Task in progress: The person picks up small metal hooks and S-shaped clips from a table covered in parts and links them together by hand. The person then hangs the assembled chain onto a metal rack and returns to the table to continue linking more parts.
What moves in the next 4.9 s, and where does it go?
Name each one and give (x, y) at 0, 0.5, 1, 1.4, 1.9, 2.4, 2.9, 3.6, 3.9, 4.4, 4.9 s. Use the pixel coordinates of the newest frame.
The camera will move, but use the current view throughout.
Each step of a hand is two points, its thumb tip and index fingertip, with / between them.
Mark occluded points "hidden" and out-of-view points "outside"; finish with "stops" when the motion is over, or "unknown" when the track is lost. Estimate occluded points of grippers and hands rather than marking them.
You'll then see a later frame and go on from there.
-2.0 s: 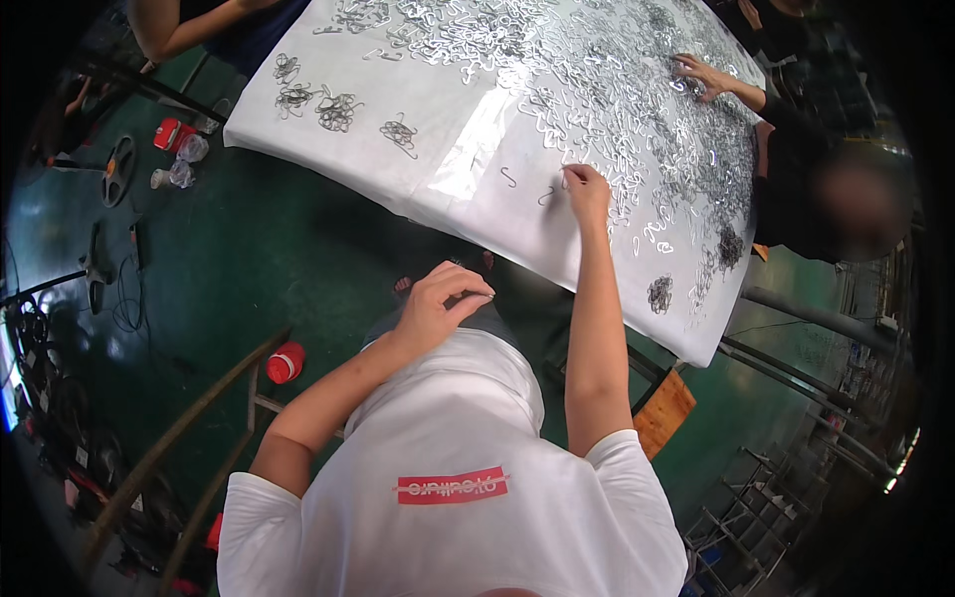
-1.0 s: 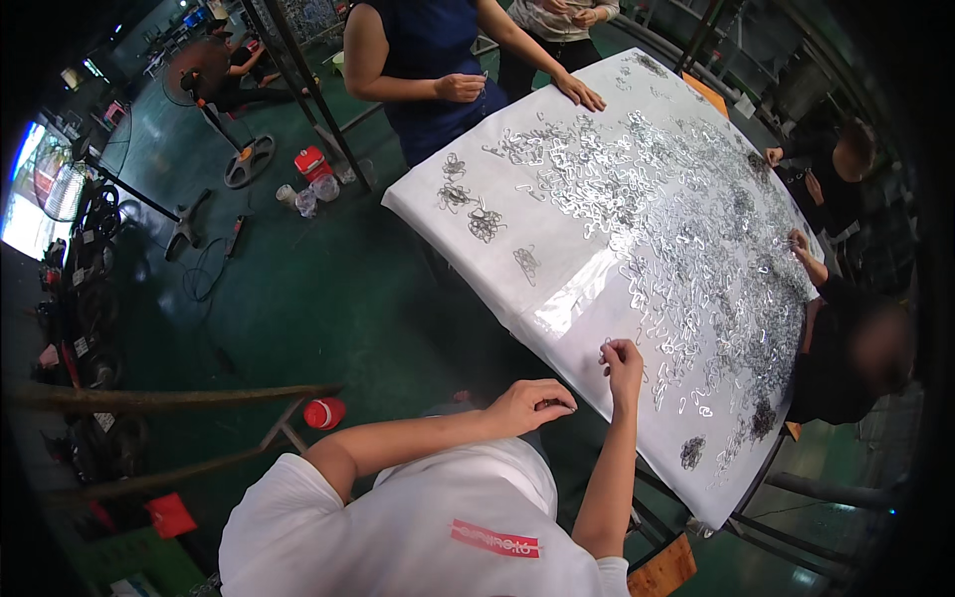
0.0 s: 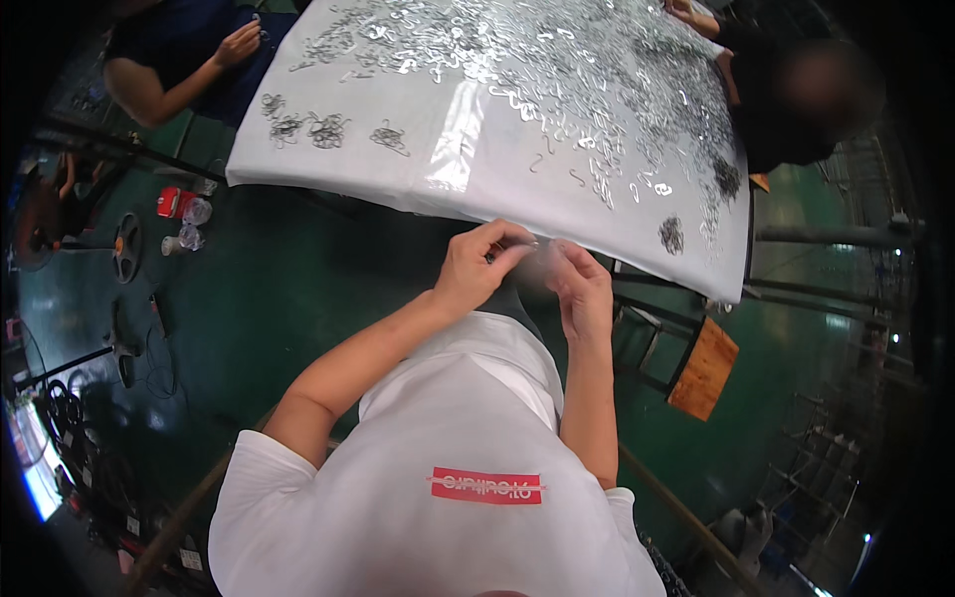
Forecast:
long chain of linked metal hooks: (534, 246) (548, 253) (548, 237) (552, 232) (529, 245) (509, 251) (533, 228) (520, 226) (522, 236) (534, 244) (558, 255)
thin wire S-hook: (537, 163) (537, 163) (537, 163) (537, 163) (537, 163) (537, 163) (537, 163) (537, 163) (537, 163) (542, 181) (564, 250)
flat silver hook: hidden hidden hidden hidden hidden (541, 144) (527, 221) (521, 222) hidden hidden hidden
left hand: (524, 252)/(528, 240) (528, 248)/(531, 240) (551, 129)/(548, 125) (539, 130)/(543, 122) (539, 124)/(542, 120) (537, 151)/(538, 146) (530, 231)/(526, 224) (512, 229)/(514, 222) (511, 240)/(518, 229) (526, 249)/(530, 237) (543, 256)/(551, 246)
right hand: (554, 253)/(551, 245) (555, 254)/(560, 249) (550, 255)/(554, 248) (549, 248)/(551, 242) (536, 256)/(539, 252) (535, 246)/(536, 244) (532, 243)/(535, 241) (512, 242)/(517, 233) (545, 182)/(544, 177) (540, 190)/(542, 192) (566, 251)/(566, 252)

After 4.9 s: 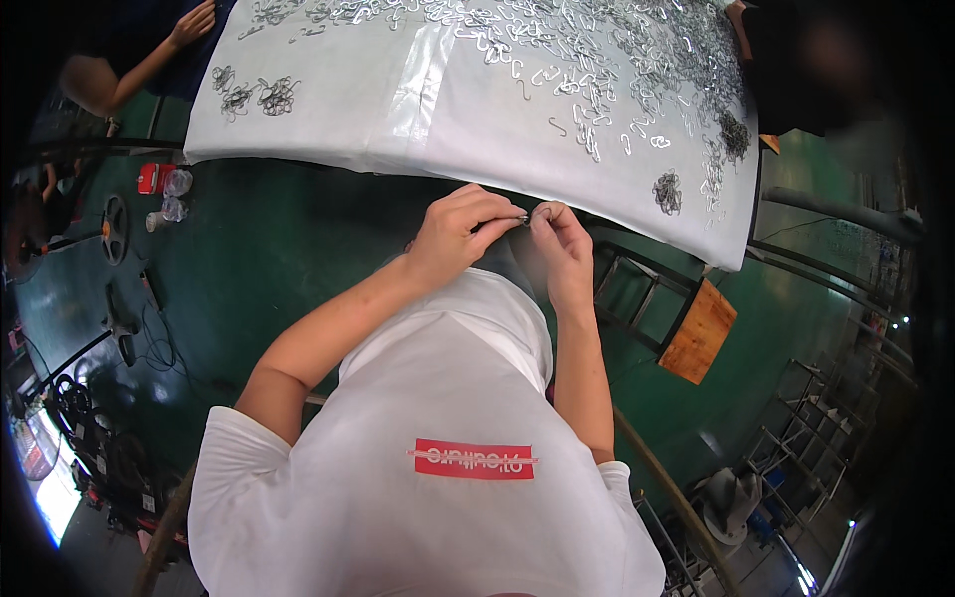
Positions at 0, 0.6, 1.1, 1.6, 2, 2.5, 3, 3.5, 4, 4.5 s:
long chain of linked metal hooks: (525, 221) (515, 229) (531, 223) (513, 219) (504, 209) (475, 214) (448, 182) (390, 205) (324, 286) (319, 459)
thin wire S-hook: (558, 127) (558, 127) (558, 127) (558, 127) (558, 127) (550, 127) (446, 131) (358, 295) (291, 415) (295, 560)
flat silver hook: hidden (536, 79) (533, 83) (520, 208) (505, 208) hidden hidden hidden hidden hidden
left hand: (508, 222)/(517, 211) (530, 81)/(524, 75) (532, 89)/(531, 81) (519, 203)/(517, 205) (491, 215)/(496, 205) (458, 218)/(462, 208) (435, 217)/(423, 210) (367, 298)/(354, 297) (324, 413)/(312, 419) (301, 537)/(293, 539)
right hand: (534, 217)/(535, 217) (547, 230)/(551, 233) (560, 218)/(562, 222) (521, 216)/(526, 217) (506, 217)/(511, 209) (555, 131)/(561, 128) (457, 143)/(442, 135) (364, 274)/(359, 272) (298, 408)/(294, 408) (295, 554)/(287, 554)

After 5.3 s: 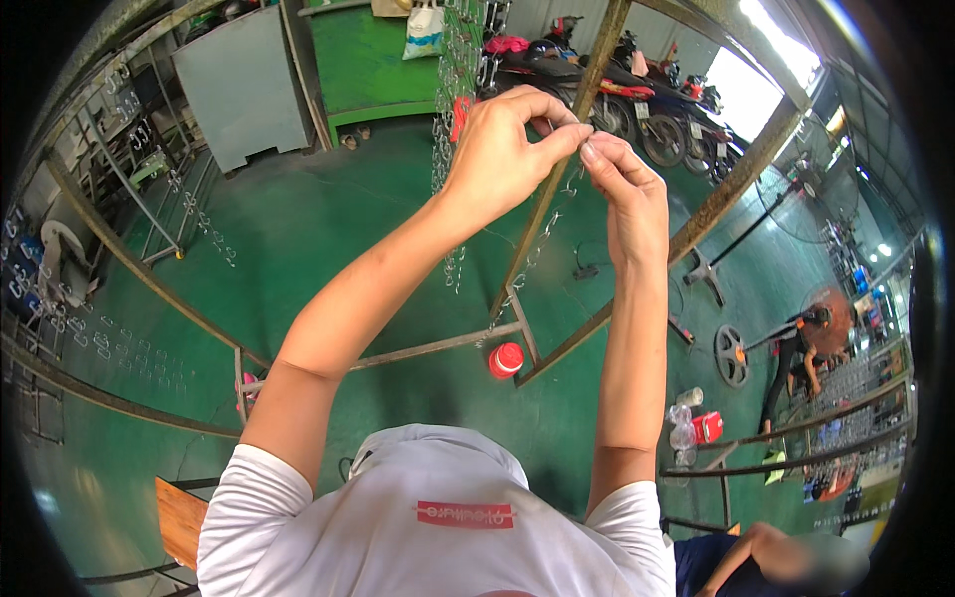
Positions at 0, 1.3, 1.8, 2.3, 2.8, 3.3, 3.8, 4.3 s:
long chain of linked metal hooks: (543, 236) (501, 139) (470, 138) (466, 219) (466, 219) (468, 228) (465, 227) (470, 235)
thin wire S-hook: (588, 134) outside hidden hidden hidden hidden hidden hidden
left hand: (579, 135)/(569, 125) (425, 277)/(436, 271) (413, 285)/(424, 279) (391, 348)/(396, 345) (375, 404)/(377, 402) (364, 413)/(365, 409) (366, 412)/(368, 409) (346, 428)/(350, 425)
right hand: (583, 153)/(580, 149) outside outside (625, 72)/(625, 68) (448, 325)/(463, 298) (451, 327)/(452, 324) (460, 327)/(464, 330) (460, 330)/(468, 340)

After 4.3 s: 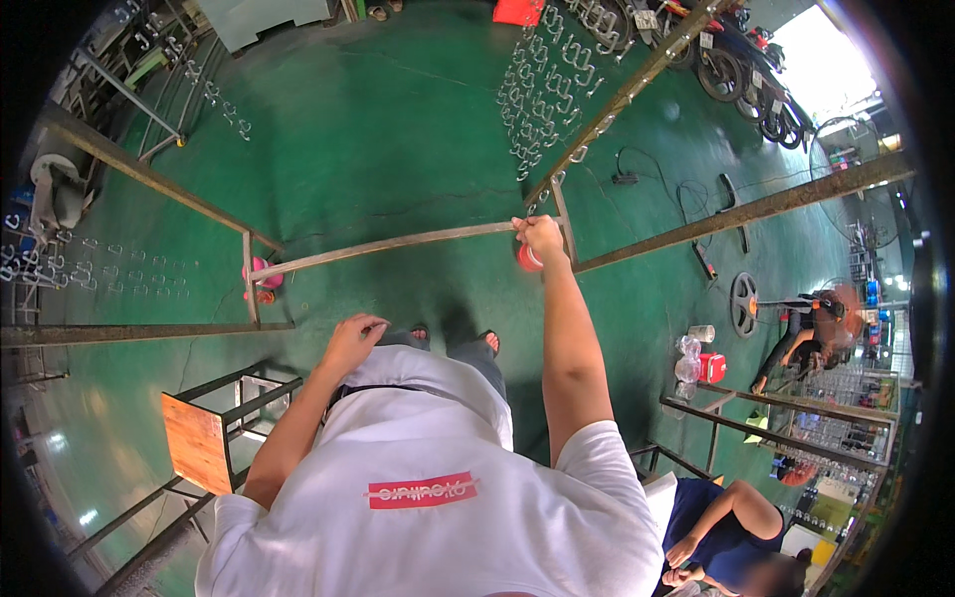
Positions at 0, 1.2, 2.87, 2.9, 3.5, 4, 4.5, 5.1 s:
long chain of linked metal hooks: (600, 125) (618, 93) hidden hidden hidden hidden hidden hidden
silver hook linked with wire clip: hidden hidden (503, 587) (497, 587) (500, 574) (507, 560) hidden hidden
left hand: (382, 328)/(385, 324) (396, 342)/(395, 338) (512, 584)/(519, 584) (505, 586)/(512, 586) (512, 569)/(514, 567) (534, 555)/(536, 557) (501, 577)/(502, 580) (462, 595)/(462, 596)
right hand: (513, 220)/(518, 232) (506, 207)/(509, 218) (497, 572)/(491, 571) (491, 572)/(486, 571) (494, 566)/(490, 567) (452, 585)/(447, 593) outside outside

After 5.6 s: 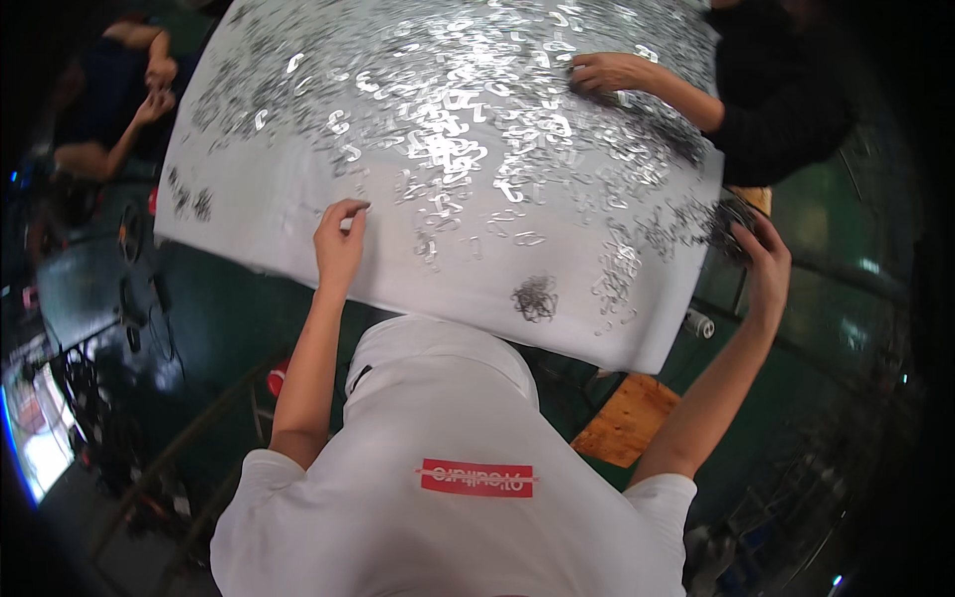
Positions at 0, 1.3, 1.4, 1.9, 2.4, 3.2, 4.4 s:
tangled bunch of dark S-hooks: (731, 224) (319, 251) (321, 252) (327, 243) (352, 235) (358, 236) (369, 232)
left hand: (359, 213)/(364, 204) (417, 258)/(444, 268) (425, 265)/(449, 277) (438, 212)/(463, 219) (325, 172)/(335, 149) (324, 213)/(328, 196) (401, 189)/(402, 183)
right hand: (738, 226)/(743, 207) (332, 263)/(345, 245) (331, 265)/(343, 246) (342, 262)/(351, 238) (378, 261)/(386, 226) (405, 246)/(402, 226) (442, 215)/(448, 203)

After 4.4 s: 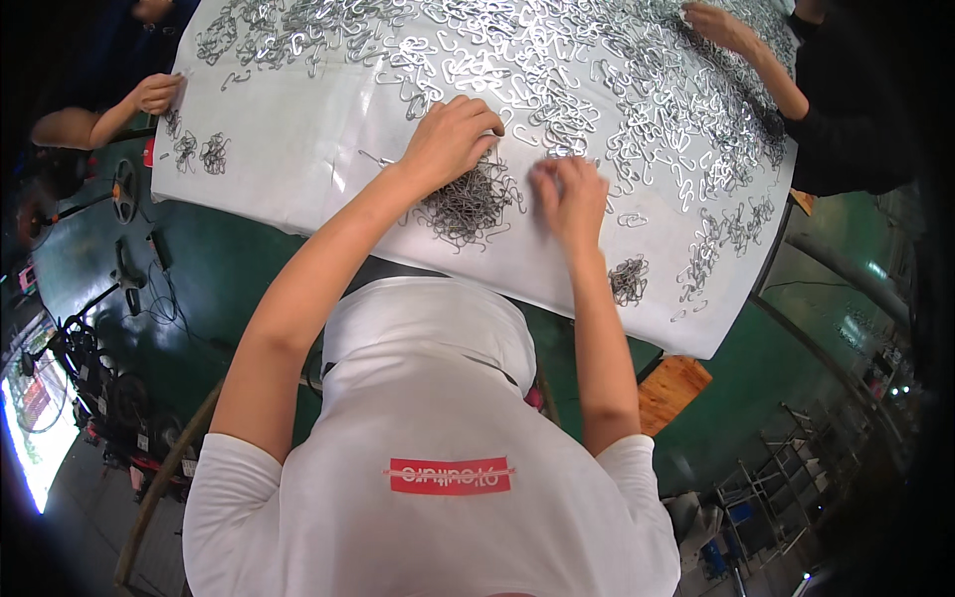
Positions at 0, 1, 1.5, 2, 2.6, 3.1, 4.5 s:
silver hook linked with wire clip: (375, 158) (381, 164) (378, 162) (371, 162) hidden hidden (354, 120)
left hand: (493, 141)/(494, 135) (341, 160)/(351, 146) (375, 155)/(373, 145) (384, 153)/(383, 146) (469, 124)/(494, 113) (467, 116)/(481, 101) (383, 113)/(395, 100)
right hand: (536, 177)/(544, 165) (554, 168)/(565, 163) (399, 178)/(405, 158) (391, 174)/(403, 174) (465, 199)/(455, 211) (476, 200)/(462, 213) (479, 208)/(486, 184)

